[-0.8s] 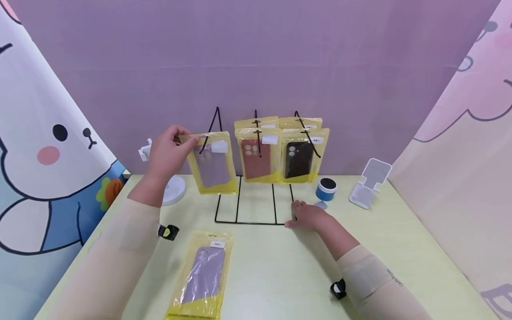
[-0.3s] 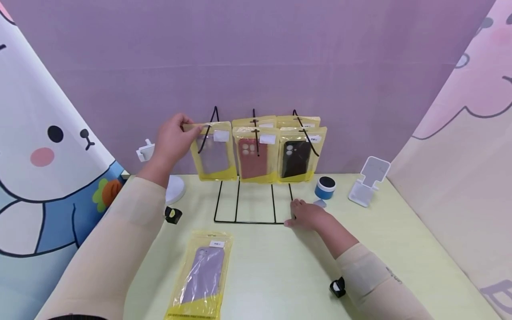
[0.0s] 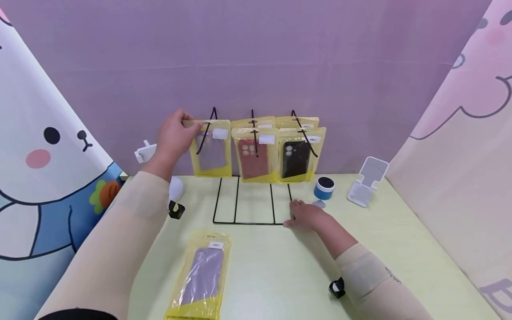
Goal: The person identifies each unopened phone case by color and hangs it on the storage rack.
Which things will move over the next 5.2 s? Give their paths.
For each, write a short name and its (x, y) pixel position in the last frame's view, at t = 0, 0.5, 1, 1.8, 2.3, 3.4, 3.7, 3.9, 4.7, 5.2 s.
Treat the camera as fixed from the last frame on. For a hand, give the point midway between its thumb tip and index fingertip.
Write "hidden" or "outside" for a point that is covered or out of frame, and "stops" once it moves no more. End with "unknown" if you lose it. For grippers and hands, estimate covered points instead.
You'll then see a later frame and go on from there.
purple phone case in yellow packaging: (200, 276) (200, 276) (200, 276) (200, 276) (201, 275) (204, 255) (205, 233) (204, 209) (205, 178) (205, 168)
left hand: (195, 123) (196, 120) (186, 122) (202, 225) (199, 237) (196, 215) (191, 203) (185, 184) (188, 154) (187, 140)

